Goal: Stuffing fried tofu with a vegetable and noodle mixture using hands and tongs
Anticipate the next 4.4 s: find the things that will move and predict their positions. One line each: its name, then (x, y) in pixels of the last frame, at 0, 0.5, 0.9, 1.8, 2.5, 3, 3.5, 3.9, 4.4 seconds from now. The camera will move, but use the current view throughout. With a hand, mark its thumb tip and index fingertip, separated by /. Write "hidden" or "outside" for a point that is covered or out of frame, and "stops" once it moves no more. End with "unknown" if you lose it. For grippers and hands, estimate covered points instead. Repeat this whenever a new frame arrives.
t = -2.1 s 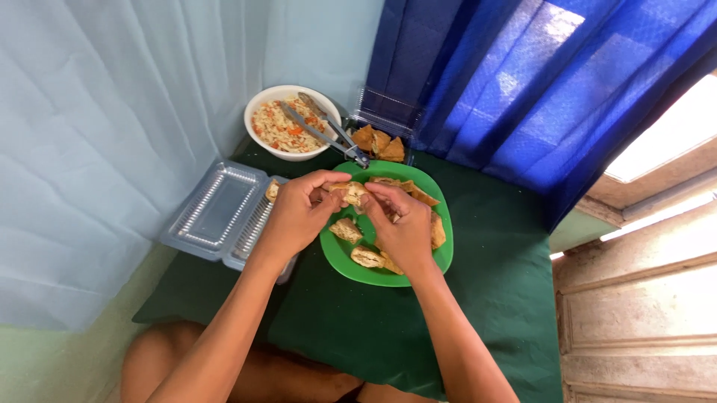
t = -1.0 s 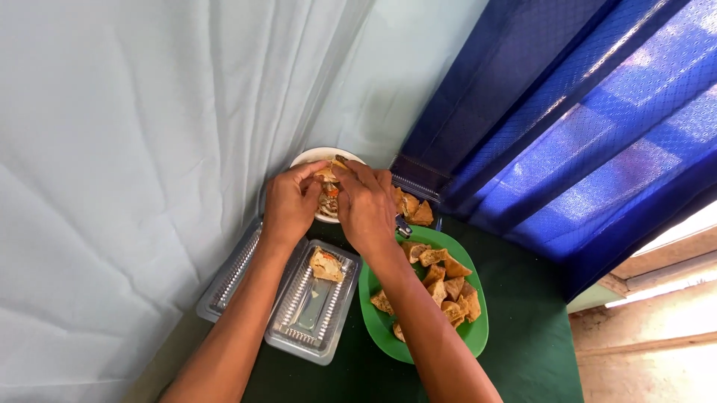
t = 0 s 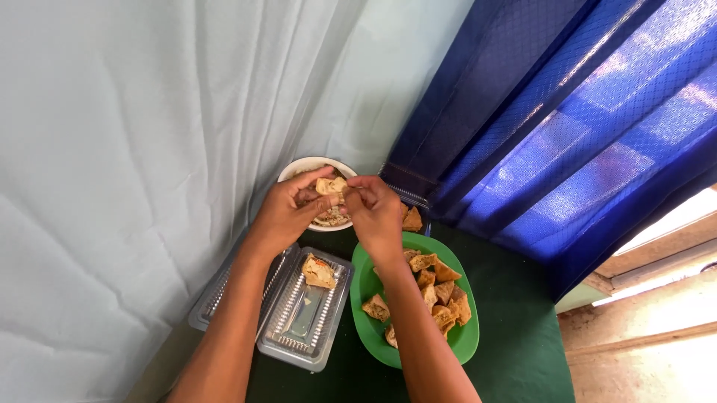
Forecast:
fried tofu piece: (330, 186) (315, 189) (313, 185) (313, 187) stops
metal tongs: (362, 195) (362, 195) (362, 185) (374, 179) (376, 172) (382, 178) (376, 177) (378, 197) (379, 211)
left hand: (334, 204)/(331, 174) (315, 186)/(311, 158) (305, 178)/(309, 159) (301, 180)/(308, 158) (304, 180)/(307, 159) (304, 178)/(306, 157) (304, 180)/(306, 159) (308, 183)/(308, 162) (306, 185)/(308, 167)
right hand: (351, 195)/(347, 185) (378, 223)/(394, 206) (348, 195)/(368, 175) (375, 170)/(387, 180) (382, 160)/(386, 175) (388, 163)/(395, 176) (377, 173)/(388, 173) (386, 194)/(391, 197) (383, 209)/(391, 205)

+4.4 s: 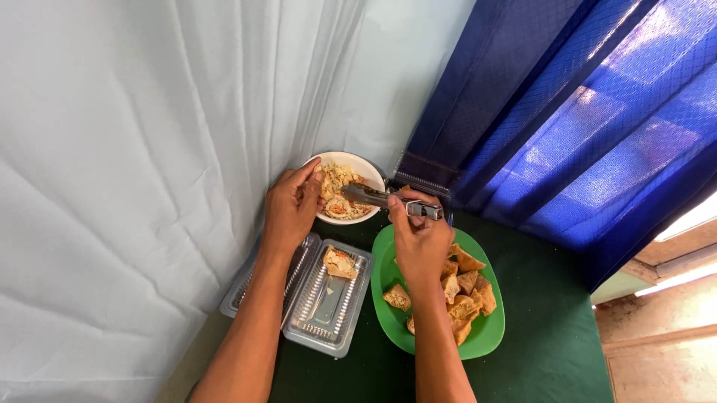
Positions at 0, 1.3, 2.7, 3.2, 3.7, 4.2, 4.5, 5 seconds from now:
metal tongs: (390, 201) (393, 204) (401, 214) (417, 205) (393, 208) (386, 205) (403, 187) (414, 187)
left hand: (317, 178)/(319, 160) (317, 179)/(317, 157) (317, 179)/(315, 165) (320, 181)/(317, 167) (322, 185)/(319, 171) (315, 184)/(314, 168) stops
right hand: (393, 199)/(401, 195) (396, 200)/(405, 197) (403, 209)/(414, 210) (447, 208)/(442, 208) (410, 208)/(415, 206) (393, 205)/(408, 199) (418, 184)/(428, 179) (432, 187)/(439, 180)

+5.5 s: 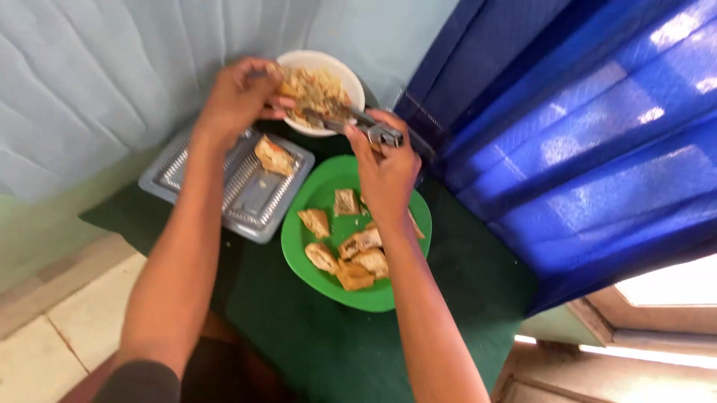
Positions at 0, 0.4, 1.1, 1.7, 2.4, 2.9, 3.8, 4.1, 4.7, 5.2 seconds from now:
metal tongs: (353, 123) (339, 118) (355, 97) (315, 101) (331, 90) (332, 92) (372, 89) (332, 98) (334, 86) (362, 81)
right hand: (351, 131)/(368, 117) (331, 136)/(354, 108) (360, 92)/(380, 87) (308, 102)/(327, 80) (334, 89)/(354, 76) (334, 92)/(347, 84) (380, 85)/(393, 107) (341, 95)/(346, 110) (336, 87)/(348, 78) (367, 81)/(373, 73)

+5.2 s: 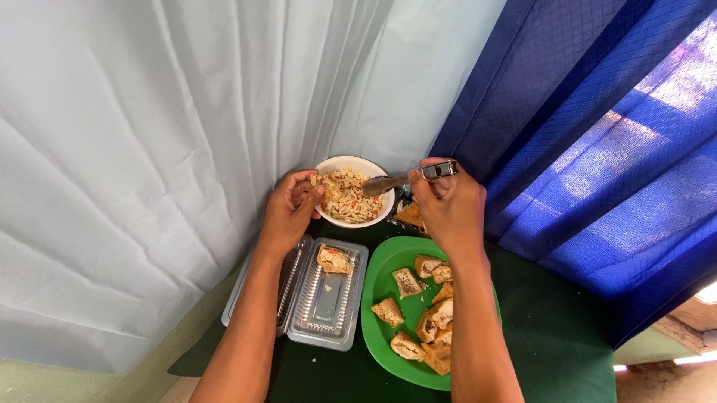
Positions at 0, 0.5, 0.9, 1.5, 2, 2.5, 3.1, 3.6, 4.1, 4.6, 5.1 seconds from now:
metal tongs: (409, 178) (395, 180) (419, 169) (403, 168) (408, 176) (420, 168) (392, 178) (427, 173) (422, 180) (401, 176) (393, 177)
right hand: (414, 177)/(417, 169) (399, 181)/(406, 170) (431, 168)/(436, 157) (418, 164)/(427, 153) (409, 179)/(419, 164) (442, 167)/(446, 156) (402, 178)/(410, 159) (436, 171)/(448, 159) (429, 178)/(435, 167) (417, 171)/(425, 157) (405, 172)/(415, 162)

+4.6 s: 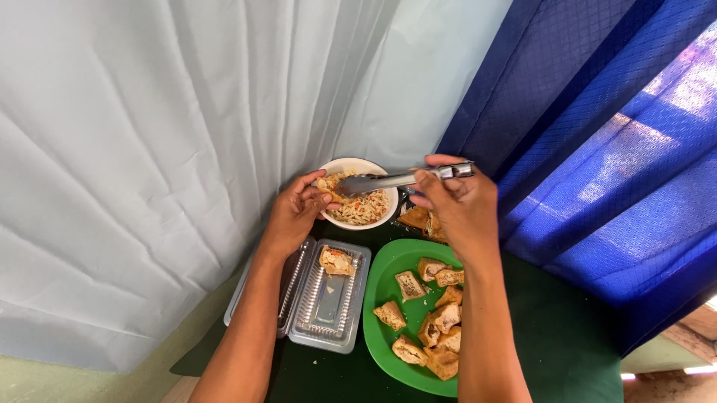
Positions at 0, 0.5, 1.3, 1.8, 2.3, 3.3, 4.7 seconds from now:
metal tongs: (404, 178) (396, 179) (411, 208) (418, 211) (401, 208) (420, 210) (419, 198)
right hand: (420, 174)/(429, 159) (408, 175)/(418, 164) (421, 212)/(431, 207) (427, 215)/(440, 210) (425, 216)/(435, 210) (440, 216)/(452, 213) (445, 202)/(453, 200)

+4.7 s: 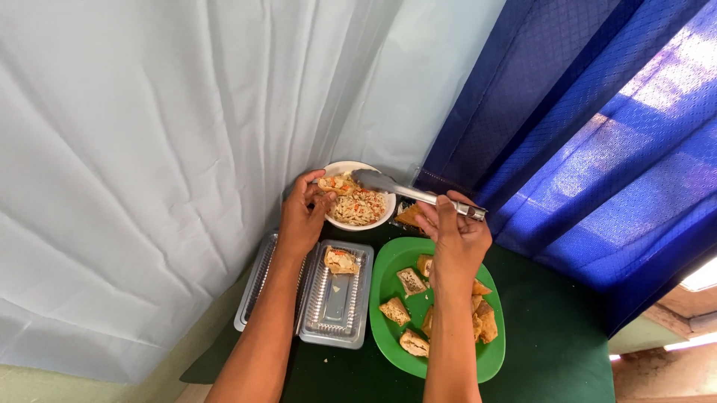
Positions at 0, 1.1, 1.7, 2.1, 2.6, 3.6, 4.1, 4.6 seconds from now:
metal tongs: (418, 195) (415, 202) (423, 205) (410, 205) (408, 203) (413, 211) (422, 206) (412, 203)
right hand: (443, 198)/(450, 196) (421, 205)/(435, 198) (439, 209)/(448, 202) (439, 211)/(444, 207) (435, 208)/(442, 204) (425, 212)/(437, 208) (446, 211)/(453, 209) (436, 210)/(446, 205)

